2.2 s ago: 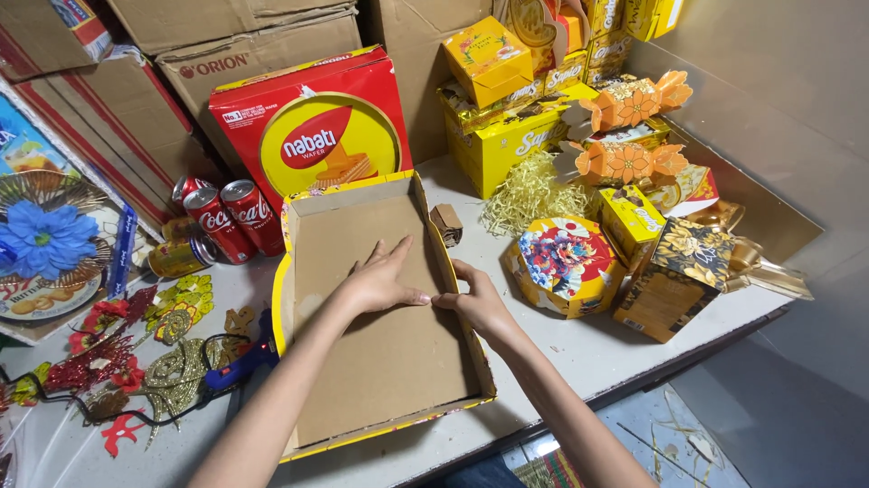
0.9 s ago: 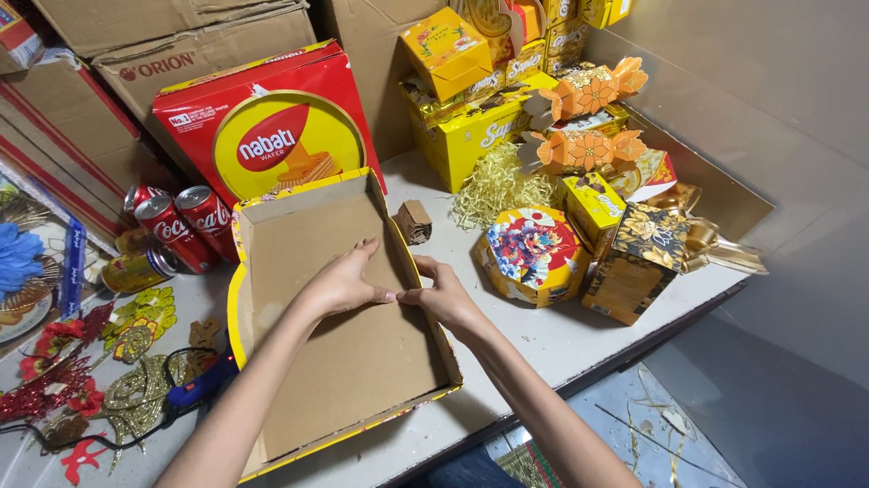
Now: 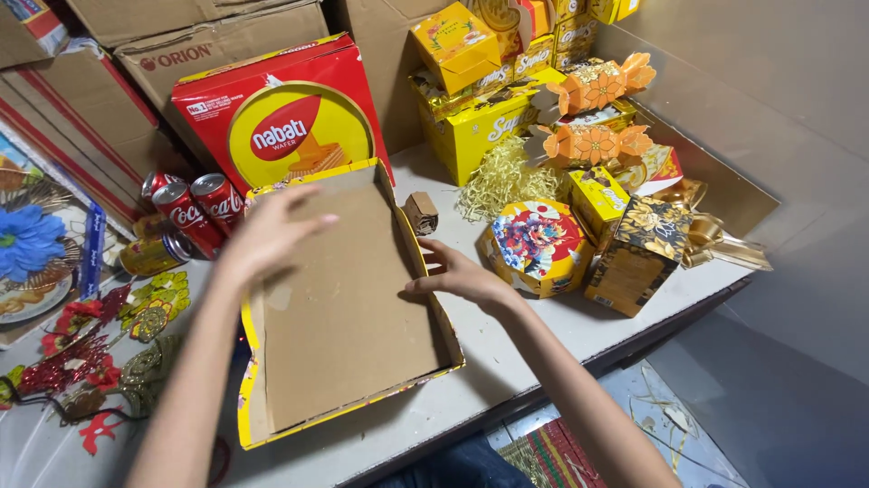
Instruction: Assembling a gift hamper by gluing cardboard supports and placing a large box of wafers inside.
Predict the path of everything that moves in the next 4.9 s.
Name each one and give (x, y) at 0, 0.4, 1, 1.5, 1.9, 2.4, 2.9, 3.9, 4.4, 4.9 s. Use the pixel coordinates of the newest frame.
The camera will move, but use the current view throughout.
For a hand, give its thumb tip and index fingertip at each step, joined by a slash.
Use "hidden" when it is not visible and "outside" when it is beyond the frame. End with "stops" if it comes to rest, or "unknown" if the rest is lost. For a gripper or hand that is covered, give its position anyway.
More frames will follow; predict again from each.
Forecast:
yellow-edged cardboard tray: (346, 305) (353, 294) (383, 295) stops
left hand: (335, 221)/(319, 189) (292, 264)/(260, 269) (341, 355)/(322, 328) (370, 359)/(343, 321) (367, 359)/(334, 324) (342, 349)/(305, 305) (394, 262)/(382, 180) (399, 257)/(407, 205) stops
right hand: (403, 289)/(415, 243) (416, 223)/(414, 238) (439, 228)/(415, 209) (415, 233)/(418, 200) (417, 229)/(413, 205) (411, 227)/(415, 208) (401, 261)/(429, 208) (406, 259)/(425, 213) stops

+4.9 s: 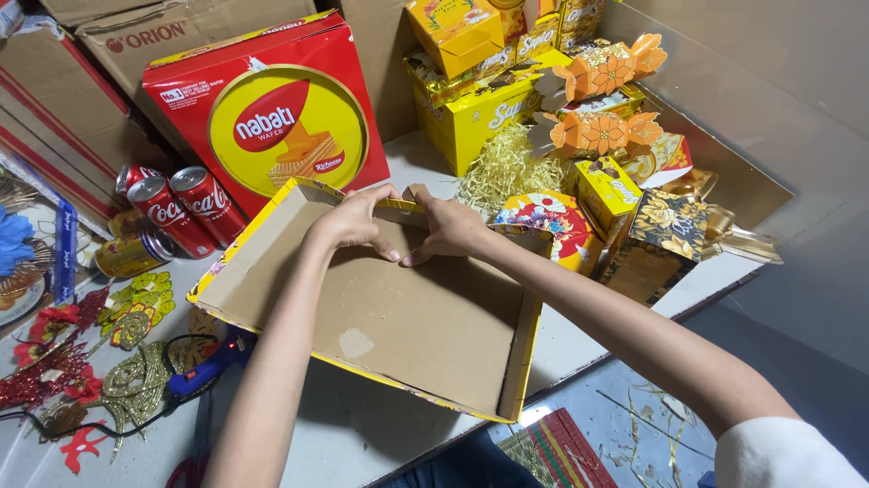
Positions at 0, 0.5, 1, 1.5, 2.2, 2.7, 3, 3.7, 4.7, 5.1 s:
yellow-edged cardboard tray: (376, 302) (377, 304) (376, 304) (377, 304) (377, 301) (380, 320) (379, 324) (379, 297) stops
left hand: (395, 265)/(400, 211) (396, 265)/(400, 211) (396, 265)/(400, 214) (394, 266)/(399, 213) (397, 262)/(406, 195) (411, 280)/(417, 203) (419, 284)/(429, 207) (397, 260)/(405, 195) (314, 268)/(315, 233) (319, 363)/(328, 358)
right hand: (405, 267)/(419, 214) (406, 268)/(420, 214) (410, 267)/(422, 212) (409, 269)/(421, 214) (412, 272)/(432, 215) (424, 291)/(448, 224) (430, 298)/(458, 232) (411, 267)/(429, 215) (406, 187)/(415, 201) (399, 235)/(408, 220)

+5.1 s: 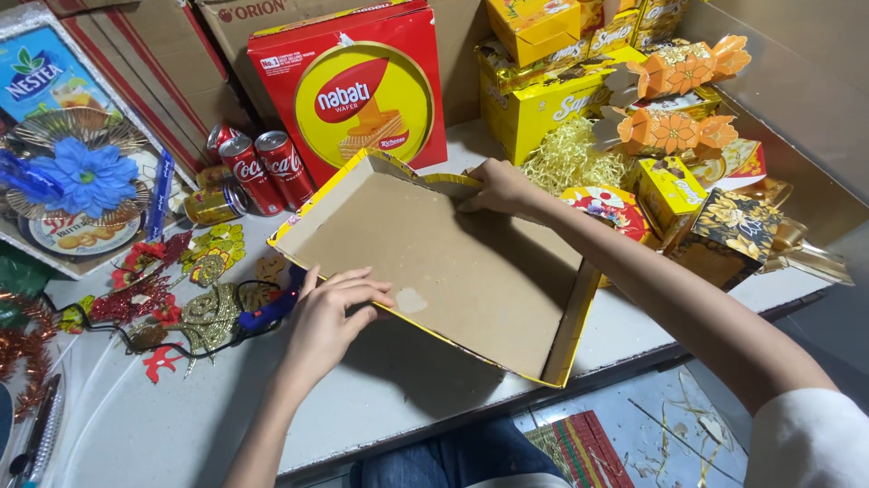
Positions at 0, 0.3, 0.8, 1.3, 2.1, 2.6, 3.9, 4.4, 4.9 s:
yellow-edged cardboard tray: (437, 266) (435, 274) (428, 283) (431, 282) (418, 277) (412, 278) (418, 274) (417, 271) (408, 284)
blue hot glue gun: (272, 309) (272, 309) (272, 309) (204, 325) (55, 359) outside (242, 410) stops
gold glitter ornament: (209, 316) (209, 316) (209, 316) (209, 316) (209, 316) (209, 316) (209, 316) (210, 294) (208, 304)
left hand: (382, 313)/(391, 310) (388, 325)/(400, 323) (452, 361)/(453, 337) (238, 318)/(256, 284) (100, 359)/(100, 377) (35, 429)/(1, 402) (190, 329)/(181, 313) (219, 315)/(203, 301) (229, 264)/(205, 241)
right hand: (459, 211)/(468, 199) (449, 207)/(454, 200) (396, 195)/(404, 197) (395, 195)/(413, 209) (390, 191)/(408, 193) (425, 249)/(410, 200) (416, 251)/(408, 193) (418, 232)/(414, 182) (533, 148)/(527, 135)

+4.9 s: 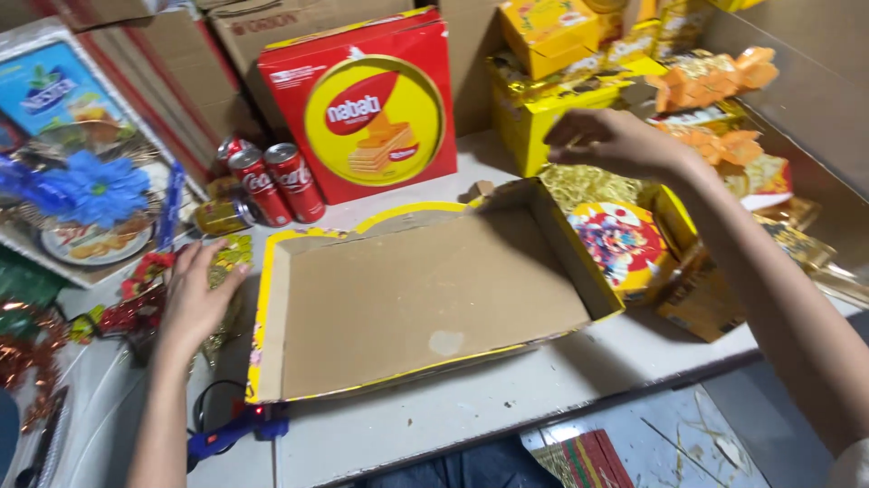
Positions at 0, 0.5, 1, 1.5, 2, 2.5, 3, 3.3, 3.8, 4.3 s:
yellow-edged cardboard tray: (424, 296) (419, 299) (357, 261) (273, 290) (416, 289) (419, 286) (427, 282) (426, 280) (420, 291) (420, 291)
small folded cardboard block: (479, 191) (479, 191) (479, 191) (479, 191) (479, 191) (479, 191) (479, 191) (479, 191) (484, 137) (422, 181)
left hand: (246, 268)/(224, 243) (300, 270)/(264, 214) unknown
right hand: (558, 162)/(552, 149) (648, 295)/(613, 270) (495, 353)/(501, 284) (522, 363)/(530, 271) (554, 332)/(576, 278) (522, 161)/(523, 161) (503, 177)/(495, 175) (499, 189)/(489, 181) (490, 158)/(490, 124) (438, 213)/(424, 149)

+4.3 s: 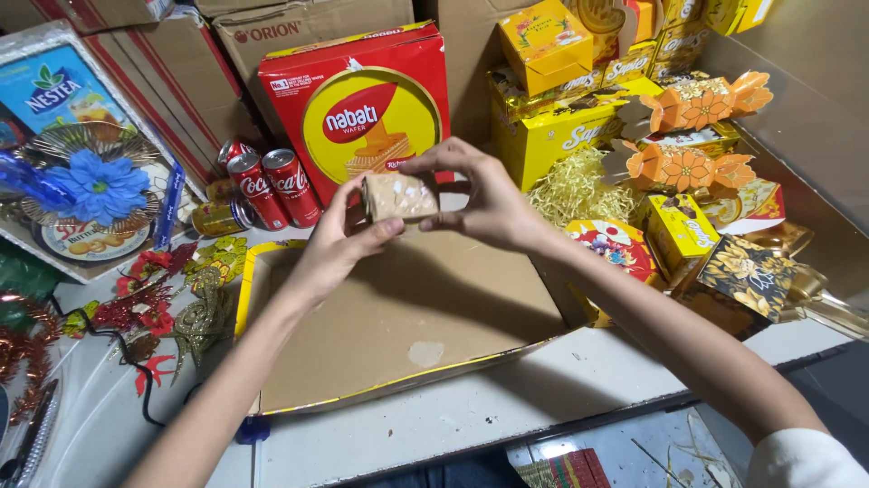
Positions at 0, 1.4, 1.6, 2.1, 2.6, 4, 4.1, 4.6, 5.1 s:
small folded cardboard block: (401, 198) (404, 251) (407, 242) (402, 239) (403, 240) (400, 247) (401, 246) (398, 252) (396, 257)
left hand: (404, 218)/(369, 170) (369, 255)/(370, 248) (380, 257)/(373, 230) (391, 258)/(380, 226) (390, 254)/(382, 227) (389, 257)/(389, 242) (387, 256)/(387, 240) (234, 213)/(242, 184) (194, 446)/(208, 380)
right hand: (416, 231)/(403, 166) (412, 281)/(401, 236) (433, 255)/(411, 207) (426, 254)/(426, 224) (416, 242)/(423, 222) (421, 246)/(424, 242) (423, 247)/(426, 239) (420, 250)/(420, 237) (416, 249)/(422, 236)

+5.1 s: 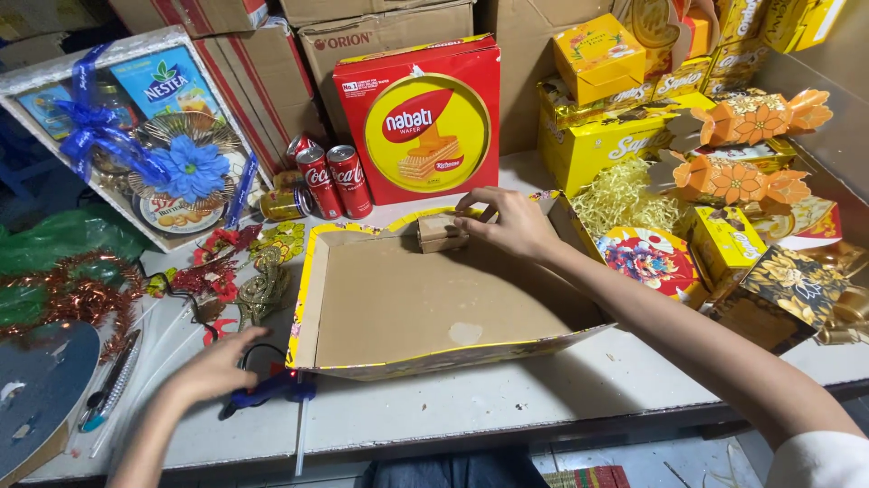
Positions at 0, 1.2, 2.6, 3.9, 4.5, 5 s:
red Nabati wafer box: (420, 125) (416, 119) (415, 97) (303, 9) (277, 16) (331, 45)
left hand: (248, 385)/(263, 332) (355, 132)/(346, 107) (311, 95)/(318, 64) (175, 46)/(165, 0) (103, 26)/outside (209, 55)/(198, 29)
right hand: (461, 224)/(466, 215) (482, 108)/(484, 84) (536, 85)/(527, 8) (515, 158)/(512, 165) (460, 244)/(411, 217) (447, 224)/(432, 200)

